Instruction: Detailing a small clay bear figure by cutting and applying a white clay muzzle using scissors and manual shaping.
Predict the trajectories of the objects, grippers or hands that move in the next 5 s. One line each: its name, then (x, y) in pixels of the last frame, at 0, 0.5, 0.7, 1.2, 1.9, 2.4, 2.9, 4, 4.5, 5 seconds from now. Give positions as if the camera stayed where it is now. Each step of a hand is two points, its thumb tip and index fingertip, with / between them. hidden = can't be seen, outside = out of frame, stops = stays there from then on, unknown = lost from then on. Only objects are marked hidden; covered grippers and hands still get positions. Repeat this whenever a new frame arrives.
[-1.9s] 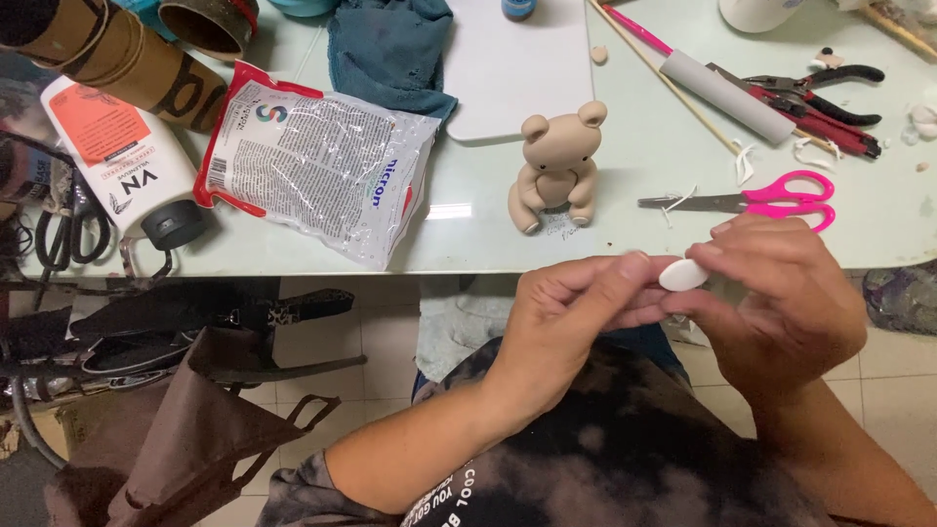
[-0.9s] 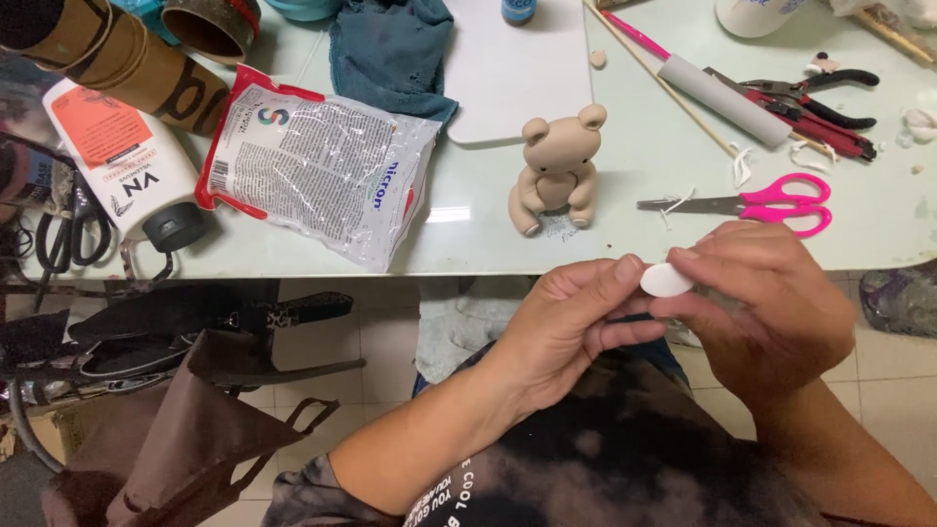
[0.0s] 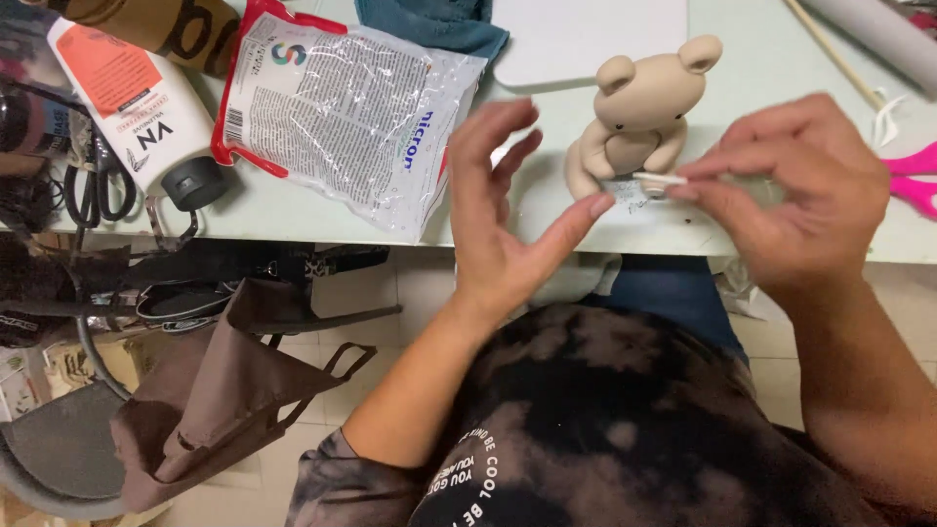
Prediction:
white clay muzzle disc: (659, 179) (644, 134) (645, 133) (649, 127) (652, 127) (649, 130) (657, 124) (658, 116) stops
beige clay bear figure: (638, 124) (638, 124) (645, 114) (644, 116) (643, 118) (643, 119) (639, 117) (644, 106) stops
left hand: (602, 200)/(523, 108) (632, 150)/(605, 43) (641, 142)/(622, 44) (646, 143)/(633, 47) (646, 137)/(633, 48) (649, 144)/(634, 55) (645, 138)/(638, 54) (645, 122)/(630, 49) (633, 131)/(619, 49) (634, 130)/(626, 46)
right hand: (665, 180)/(697, 164) (644, 129)/(680, 125) (645, 132)/(683, 126) (649, 151)/(729, 80) (658, 135)/(705, 62) (647, 137)/(700, 59) (659, 137)/(696, 57) (639, 137)/(735, 52) (640, 129)/(734, 25) (644, 141)/(707, 13)

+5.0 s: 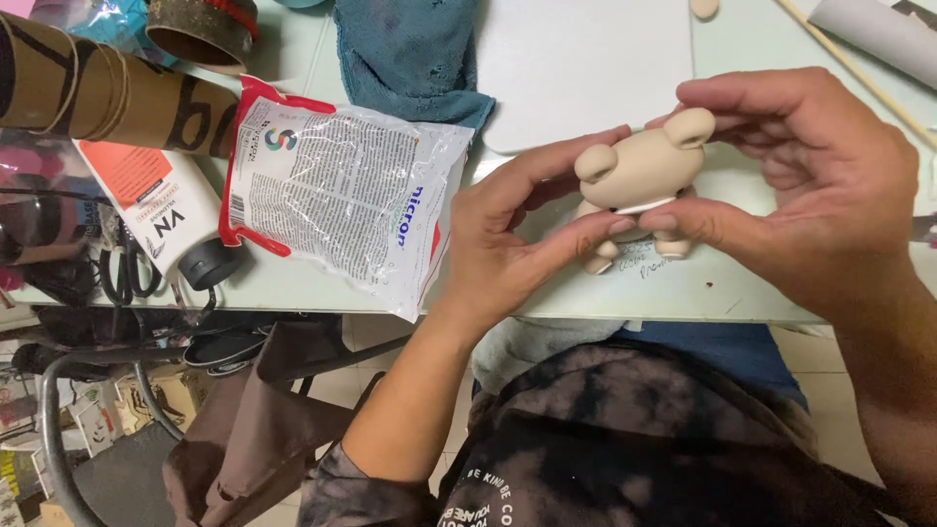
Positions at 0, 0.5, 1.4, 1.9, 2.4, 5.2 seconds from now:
white clay muzzle disc: (644, 206) (647, 207) (641, 214) (625, 225) (668, 320) (669, 414)
beige clay bear figure: (640, 186) (643, 186) (611, 189) (625, 195) stops
left hand: (623, 227)/(604, 140) (627, 233)/(607, 135) (622, 230)/(590, 133) (616, 219)/(616, 234) (613, 321)/(592, 328) (473, 384)/(727, 346)
right hand: (641, 227)/(701, 87) (665, 196)/(756, 98) (660, 220)/(683, 210) (642, 245)/(667, 235) (726, 355)/(712, 341) unknown

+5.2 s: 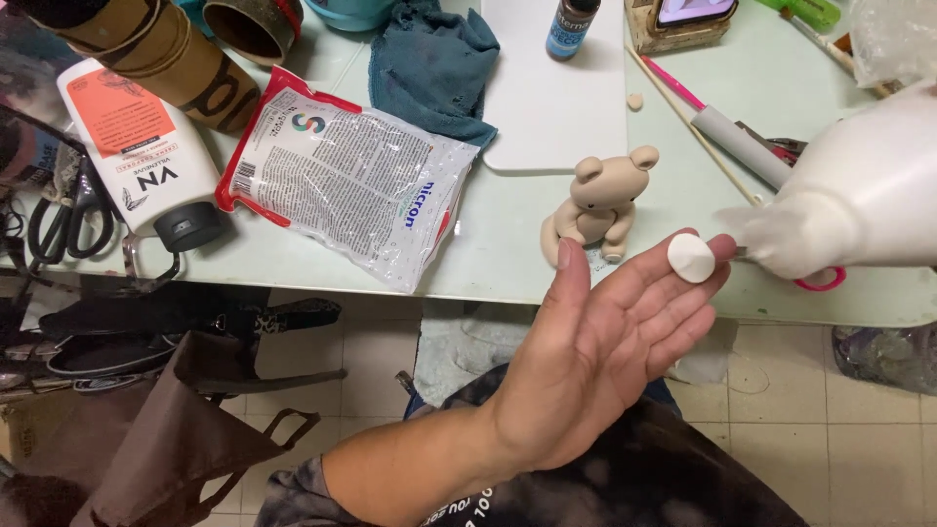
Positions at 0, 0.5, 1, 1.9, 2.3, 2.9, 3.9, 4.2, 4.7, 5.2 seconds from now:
white clay muzzle disc: (691, 258) (681, 262) (685, 259) (693, 286) (686, 274) (679, 271) (662, 269) (650, 273) (634, 284) (626, 222)
left hand: (572, 242)/(711, 234) (564, 251)/(697, 244) (568, 250)/(695, 239) (586, 265)/(708, 253) (570, 264)/(693, 248) (557, 255)/(683, 243) (540, 255)/(670, 237) (537, 264)/(658, 245) (546, 271)/(616, 254) (596, 229)/(547, 148)

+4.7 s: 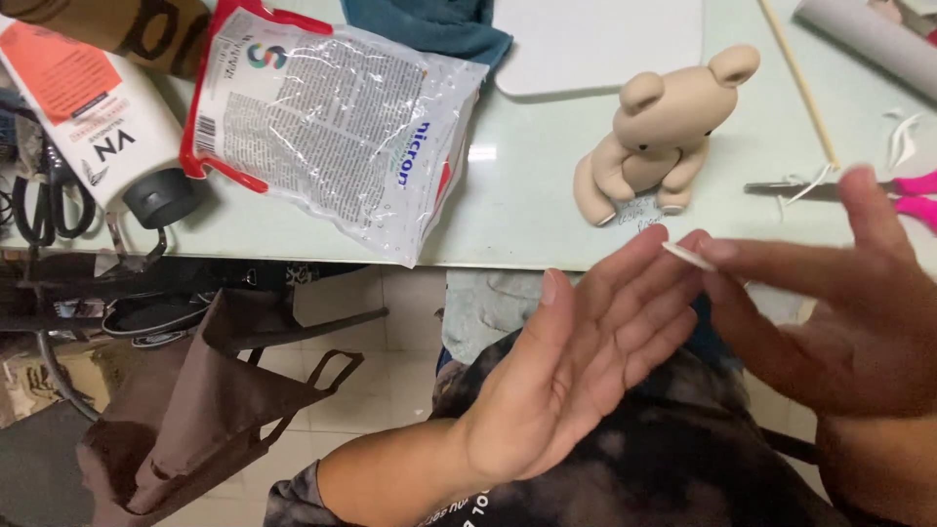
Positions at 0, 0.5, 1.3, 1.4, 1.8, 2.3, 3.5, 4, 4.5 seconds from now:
white clay muzzle disc: (688, 256) (681, 170) (689, 148) (689, 147) (691, 140) (690, 141) (690, 143) (686, 147) (692, 152)
beige clay bear figure: (659, 141) (659, 141) (687, 127) (686, 126) (688, 119) (686, 121) (686, 123) (684, 129) (692, 134)
left hand: (550, 275)/(662, 231) (633, 195)/(552, 79) (685, 164)/(609, 21) (681, 165)/(610, 18) (688, 159)/(617, 7) (690, 165)/(614, 15) (689, 170)/(626, 36) (668, 166)/(636, 20) (685, 161)/(644, 10)
right hand: (735, 257)/(727, 268) (694, 161)/(720, 159) (680, 143)/(849, 53) (674, 146)/(845, 49) (683, 149)/(839, 23) (688, 160)/(814, 46) (687, 173)/(824, 3) (682, 183)/(764, 31) (681, 183)/(762, 43)

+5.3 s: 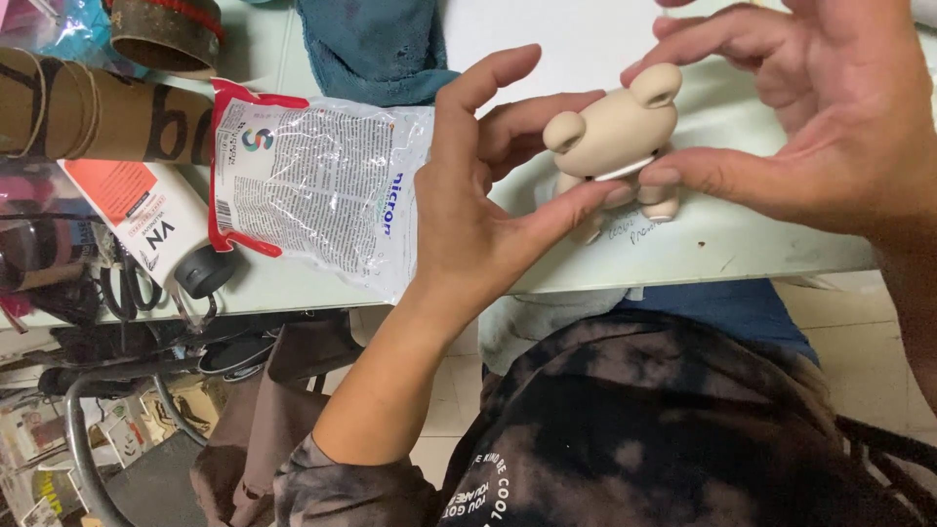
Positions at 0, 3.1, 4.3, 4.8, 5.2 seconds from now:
pink silicone-tipped sculpting tool: hidden hidden outside (698, 20) (656, 165)
left hand: (624, 196)/(529, 62) (611, 205)/(561, 107) (622, 201)/(574, 98) (614, 201)/(570, 91) (537, 207)/(461, 103)
right hand: (649, 189)/outside (372, 66)/(399, 52) outside unknown

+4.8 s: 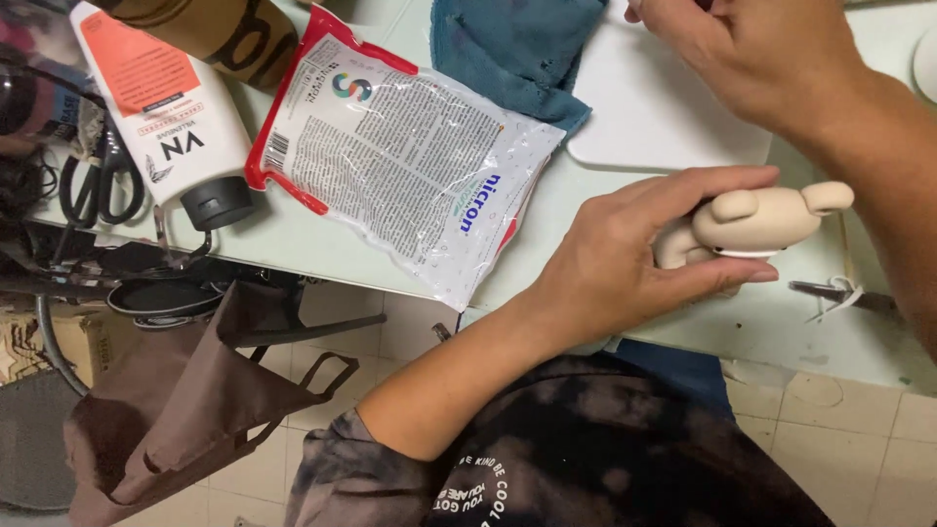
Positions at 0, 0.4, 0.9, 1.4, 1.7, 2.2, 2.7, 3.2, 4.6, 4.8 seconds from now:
white clay muzzle disc: (747, 253) (751, 249) (751, 249) (751, 249) (751, 249) (755, 254) (761, 256) (764, 257) (725, 253) (705, 257)
beige clay bear figure: (742, 227) (738, 232) (738, 232) (738, 232) (738, 232) (753, 227) (764, 228) (773, 227) (717, 233) (695, 231)
pink silicone-tipped sculpting tool: (844, 152) (814, 264) (757, 479) (742, 462) (908, 392) (910, 327) (888, 310) (887, 302) (927, 225) hidden
left hand: (767, 283)/(765, 177) (701, 267)/(675, 152) (711, 315)/(692, 174) (729, 328)/(711, 176) (776, 309)/(742, 147) (781, 271)/(778, 184) (757, 258)/(766, 190) (756, 269)/(758, 186) (779, 271)/(790, 182) (755, 272)/(759, 180)

